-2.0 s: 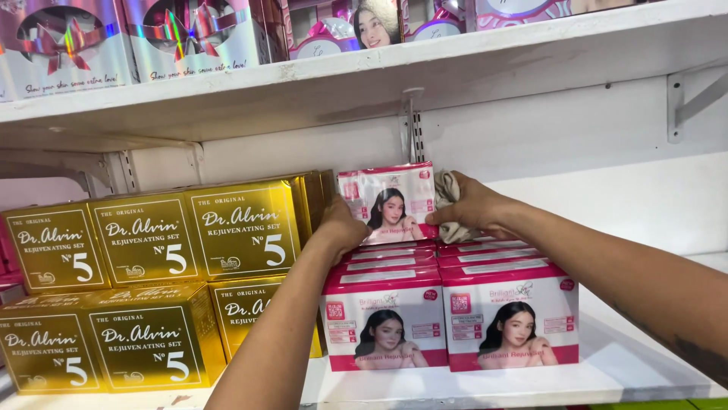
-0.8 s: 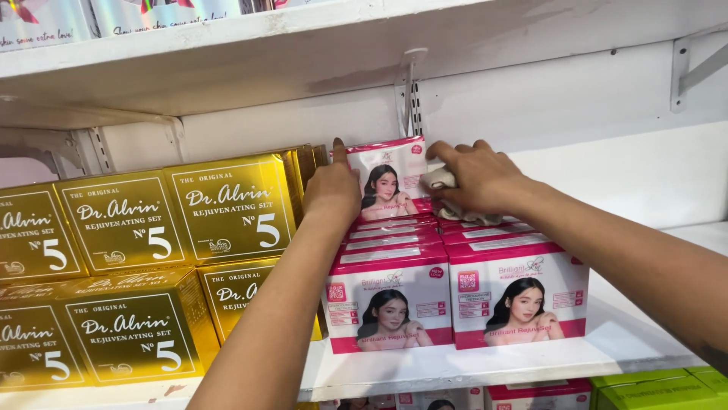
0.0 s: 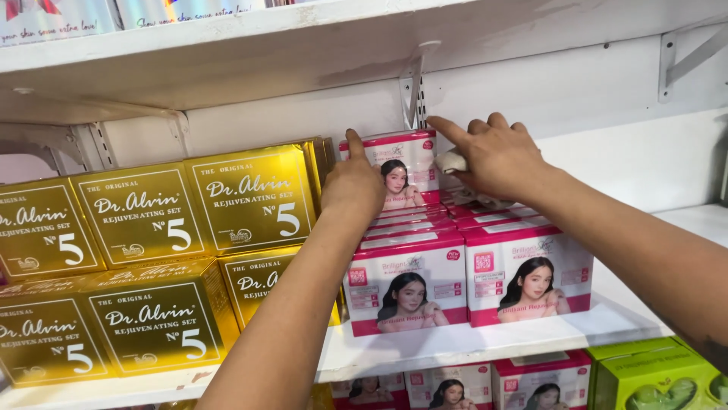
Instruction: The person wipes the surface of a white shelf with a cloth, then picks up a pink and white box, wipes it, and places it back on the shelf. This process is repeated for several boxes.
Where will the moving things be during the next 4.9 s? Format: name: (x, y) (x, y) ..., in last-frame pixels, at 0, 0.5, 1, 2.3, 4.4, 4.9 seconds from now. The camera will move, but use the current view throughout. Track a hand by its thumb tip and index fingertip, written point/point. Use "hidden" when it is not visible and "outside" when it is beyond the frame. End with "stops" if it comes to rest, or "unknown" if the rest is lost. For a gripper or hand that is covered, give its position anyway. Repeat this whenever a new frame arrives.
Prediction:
beige cloth: (455, 171) (471, 166) (511, 355) outside outside outside
pink and white box: (391, 173) (391, 175) (359, 167) stops
pink and white box: (543, 385) (543, 385) (543, 385) (540, 360) hidden hidden
left hand: (376, 170)/(344, 130) (379, 184)/(348, 143) (433, 390)/(426, 348) outside/(481, 383) unknown
right hand: (452, 174)/(433, 118) (476, 175)/(448, 116) (494, 354)/(505, 305) outside/(560, 389) outside unknown

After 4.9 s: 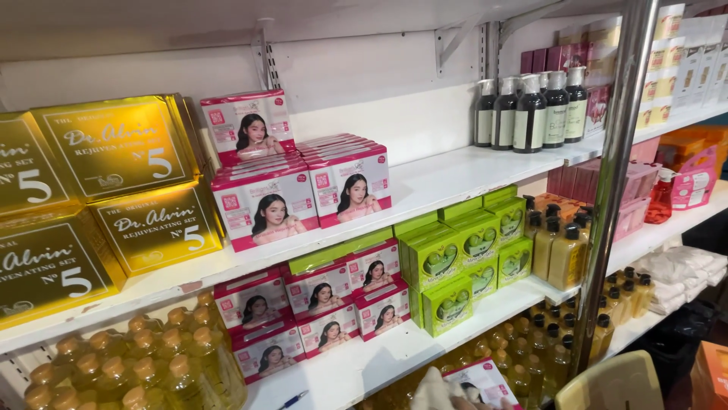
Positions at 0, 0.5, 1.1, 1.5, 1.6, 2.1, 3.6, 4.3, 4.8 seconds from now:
beige cloth: (486, 373) (506, 379) (397, 146) (340, 120) (337, 123) (318, 127) (318, 123) (369, 130) (380, 322)
pink and white box: hidden (438, 376) (305, 107) (257, 105) (254, 111) (252, 121) (254, 125) (244, 124) (244, 124)

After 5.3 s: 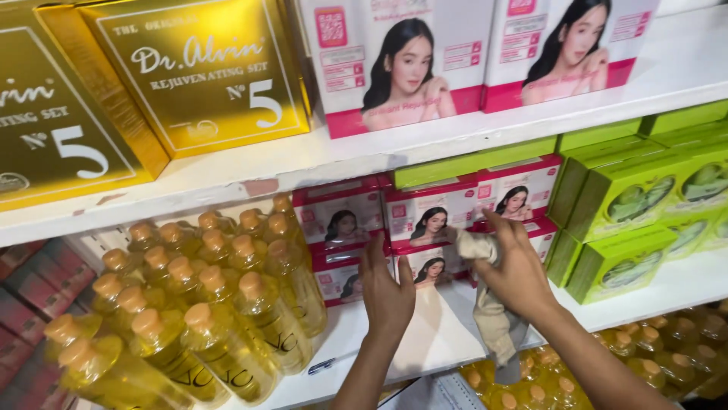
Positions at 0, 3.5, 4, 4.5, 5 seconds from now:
beige cloth: (491, 302) outside outside outside outside
pink and white box: (430, 218) hidden hidden (597, 371) (572, 81)
right hand: (475, 265)/(484, 210) outside unknown

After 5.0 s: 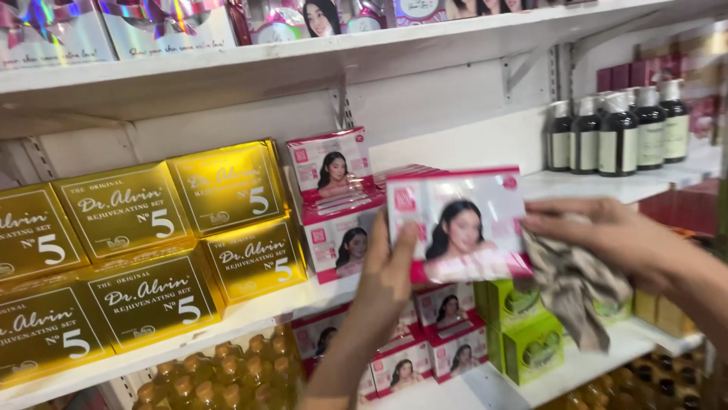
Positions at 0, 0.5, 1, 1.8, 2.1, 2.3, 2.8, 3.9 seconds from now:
beige cloth: (571, 279) (445, 170) (422, 174) (414, 175) (418, 172) (423, 171) (461, 127) (488, 392)
pink and white box: (457, 228) (345, 158) (328, 171) (331, 172) (331, 171) (332, 174) (340, 168) (334, 168)
left hand: (411, 225)/(399, 201) (335, 155)/(332, 149) (320, 165)/(315, 156) (334, 164)/(317, 159) (332, 163)/(308, 159) (336, 160)/(297, 156) (356, 178)/(307, 153) outside/(423, 383)
right hand: (529, 223)/(522, 216) (406, 143)/(404, 136) (384, 155)/(382, 151) (381, 163)/(383, 153) (381, 161)/(386, 146) (385, 156)/(390, 142) (433, 98)/(440, 83) (471, 386)/(477, 346)

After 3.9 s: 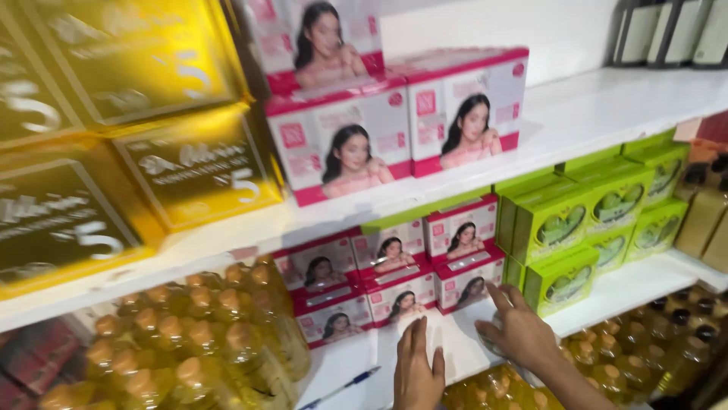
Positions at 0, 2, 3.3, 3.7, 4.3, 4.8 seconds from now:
beige cloth: (498, 333) hidden (532, 385) (433, 368) (573, 347) (649, 15)
pink and white box: (470, 284) hidden hidden hidden (475, 337) outside

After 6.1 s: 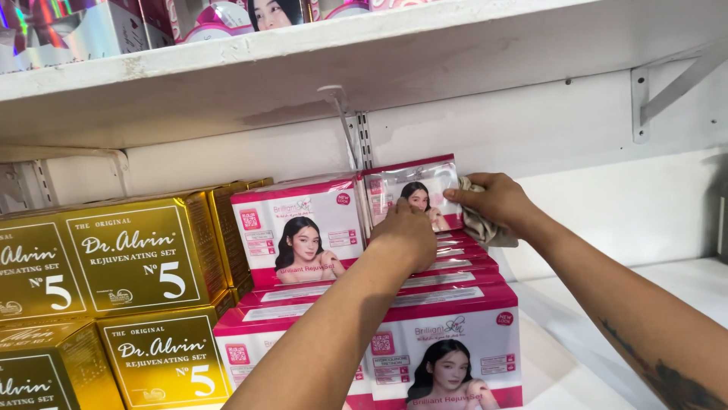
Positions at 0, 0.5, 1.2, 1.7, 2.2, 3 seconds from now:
beige cloth: (483, 219) (495, 227) (479, 227) (489, 226) (541, 219) outside
pink and white box: (413, 198) (414, 203) (413, 199) (417, 198) (407, 205) (386, 233)
left hand: (417, 240)/(413, 208) (416, 239)/(410, 198) (417, 246)/(398, 206) (415, 246)/(397, 204) (427, 239)/(412, 200) outside
right hand: (446, 193)/(455, 194) (461, 210)/(471, 202) (455, 215)/(461, 211) (464, 209)/(472, 208) (518, 179)/(516, 189) outside

